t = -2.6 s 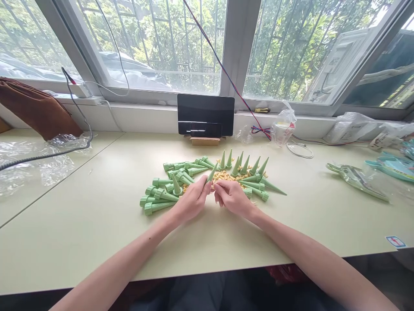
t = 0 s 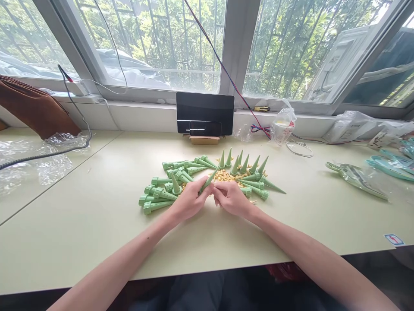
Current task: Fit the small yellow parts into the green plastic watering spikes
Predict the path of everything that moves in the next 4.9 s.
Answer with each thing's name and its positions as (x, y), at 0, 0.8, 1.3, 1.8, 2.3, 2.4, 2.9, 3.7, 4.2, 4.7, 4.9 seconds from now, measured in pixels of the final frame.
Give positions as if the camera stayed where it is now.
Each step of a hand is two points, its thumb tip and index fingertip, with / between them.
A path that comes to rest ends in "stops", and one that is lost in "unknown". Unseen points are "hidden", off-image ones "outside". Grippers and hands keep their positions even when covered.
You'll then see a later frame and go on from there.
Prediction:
left hand: (213, 185)/(212, 193) (213, 184)/(211, 193) (213, 183)/(210, 192) (213, 184)/(209, 192) (212, 183)/(211, 192) (212, 183)/(211, 191) (214, 184)/(211, 194) (215, 181)/(214, 189) (215, 180)/(213, 190) (209, 174)/(206, 186) (209, 176)/(205, 189)
right hand: (212, 190)/(217, 202) (213, 191)/(217, 203) (211, 189)/(215, 203) (211, 191)/(218, 205) (210, 189)/(213, 202) (211, 188)/(212, 200) (210, 192)/(216, 206) (204, 197)/(213, 203) (205, 198)/(215, 203) (211, 186)/(211, 192) (210, 185)/(213, 195)

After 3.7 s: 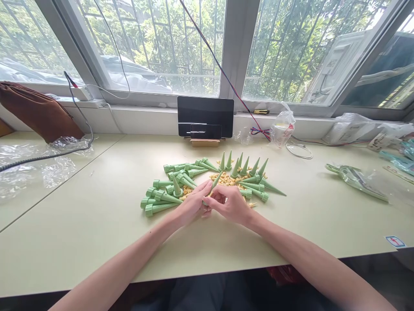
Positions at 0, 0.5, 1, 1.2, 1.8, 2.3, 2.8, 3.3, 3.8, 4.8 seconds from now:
left hand: (216, 183)/(215, 191) (216, 182)/(214, 192) (210, 177)/(207, 188) (210, 178)/(206, 191) (216, 190)/(217, 184) (218, 194)/(217, 190) (219, 191)/(218, 190) (218, 186)/(217, 189) (216, 186)/(214, 190) (217, 188)/(215, 193)
right hand: (205, 199)/(214, 205) (206, 200)/(215, 205) (211, 188)/(212, 194) (211, 187)/(214, 197) (218, 181)/(220, 193) (216, 182)/(221, 193) (215, 184)/(221, 197) (216, 183)/(220, 196) (216, 182)/(219, 194) (216, 185)/(220, 196)

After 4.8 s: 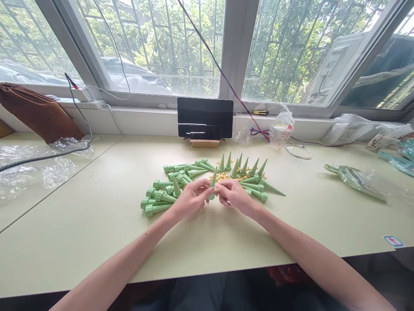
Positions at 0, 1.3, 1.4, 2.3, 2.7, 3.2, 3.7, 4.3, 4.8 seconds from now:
green plastic watering spike: (213, 184) (212, 185) (212, 185) (211, 186) (210, 185) (205, 179) (206, 179) (212, 182) (213, 183)
small yellow plastic part: (215, 189) (216, 190) (216, 190) (214, 190) (213, 189) (208, 181) (208, 181) (211, 190) (211, 192)
left hand: (217, 189)/(215, 193) (217, 190)/(210, 198) (217, 190)/(211, 197) (217, 189)/(216, 195) (215, 187)/(216, 193) (208, 177)/(213, 181) (207, 178)/(216, 177) (213, 186)/(217, 189) (215, 187)/(222, 189)
right hand: (216, 185)/(220, 197) (215, 187)/(220, 198) (215, 187)/(220, 198) (215, 188)/(218, 199) (215, 187)/(218, 199) (218, 181)/(218, 187) (221, 179)/(219, 186) (210, 192)/(217, 197) (212, 194)/(218, 200)

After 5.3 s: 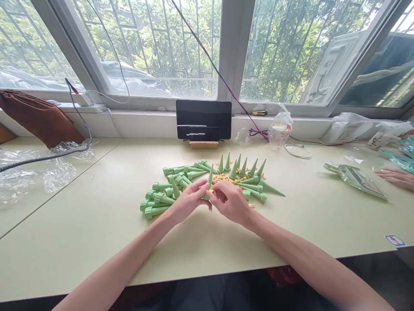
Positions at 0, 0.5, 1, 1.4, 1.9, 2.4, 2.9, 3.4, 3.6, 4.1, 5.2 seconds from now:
green plastic watering spike: (210, 183) (202, 189) (204, 194) (202, 194) (204, 199) stops
small yellow plastic part: (210, 191) (210, 196) (210, 203) hidden hidden hidden hidden hidden hidden hidden hidden
left hand: (212, 185)/(219, 187) (207, 189)/(207, 186) (213, 189)/(209, 192) (215, 192)/(210, 197) (210, 189)/(204, 203) (206, 185)/(206, 189) (206, 186)/(207, 190) (207, 187)/(207, 192) (207, 187)/(207, 192) (208, 188)/(207, 192) (210, 191)/(212, 194)
right hand: (210, 194)/(215, 198) (221, 179)/(222, 187) (220, 180)/(221, 189) (219, 181)/(220, 190) (218, 182)/(220, 191) (219, 185)/(215, 185) (218, 191)/(215, 195) (219, 192)/(217, 193) (218, 192)/(218, 194) (220, 193)/(220, 195) (213, 193)/(211, 197)

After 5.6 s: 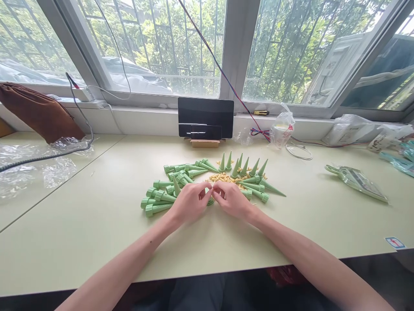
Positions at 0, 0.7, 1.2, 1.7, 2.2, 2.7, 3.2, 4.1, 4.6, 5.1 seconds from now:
green plastic watering spike: (210, 200) (210, 200) (210, 200) (210, 200) (210, 200) (210, 200) (210, 200) (209, 198) (210, 189) (210, 185)
left hand: (212, 191)/(213, 196) (211, 194)/(213, 198) (210, 194)/(213, 197) (210, 194)/(211, 199) (210, 194)/(205, 202) (211, 193)/(207, 201) (212, 192)/(209, 200) (219, 200)/(210, 203) (214, 196)/(217, 191) (213, 193)/(217, 188)
right hand: (215, 194)/(214, 197) (216, 194)/(214, 199) (215, 193)/(214, 199) (216, 194)/(216, 200) (216, 194)/(218, 200) (216, 194)/(220, 200) (217, 195)/(220, 200) (219, 183)/(215, 186) stops

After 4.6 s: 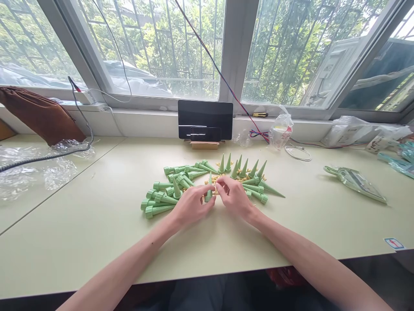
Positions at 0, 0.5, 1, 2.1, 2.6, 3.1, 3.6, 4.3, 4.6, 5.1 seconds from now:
left hand: (214, 197)/(216, 192) (213, 194)/(216, 189) (213, 195)/(217, 189) (214, 195)/(218, 191) (214, 195)/(217, 190) (215, 194)/(217, 190) (214, 192)/(215, 189) (212, 192)/(214, 187) stops

